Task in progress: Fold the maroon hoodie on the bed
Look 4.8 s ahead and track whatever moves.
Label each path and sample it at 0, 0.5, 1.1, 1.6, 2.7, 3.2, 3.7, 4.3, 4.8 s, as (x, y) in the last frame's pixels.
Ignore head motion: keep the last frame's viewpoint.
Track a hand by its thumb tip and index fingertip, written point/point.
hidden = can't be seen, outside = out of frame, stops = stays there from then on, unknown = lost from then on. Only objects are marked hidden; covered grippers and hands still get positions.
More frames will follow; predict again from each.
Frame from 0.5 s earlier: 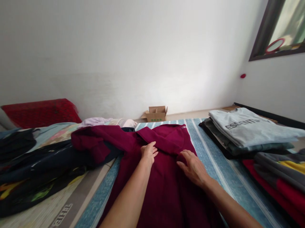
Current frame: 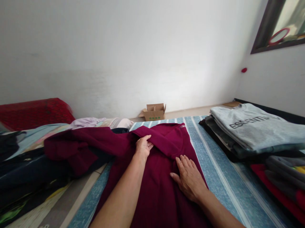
maroon hoodie: (153, 171) (154, 167) (152, 161) (152, 161) (152, 161) (152, 161) (152, 166) (152, 173) (153, 173)
left hand: (151, 136)/(149, 135) (145, 138)/(139, 134) (184, 136)/(187, 133) (187, 137)/(188, 135) (191, 141)/(190, 136) (175, 131)/(174, 129) unknown

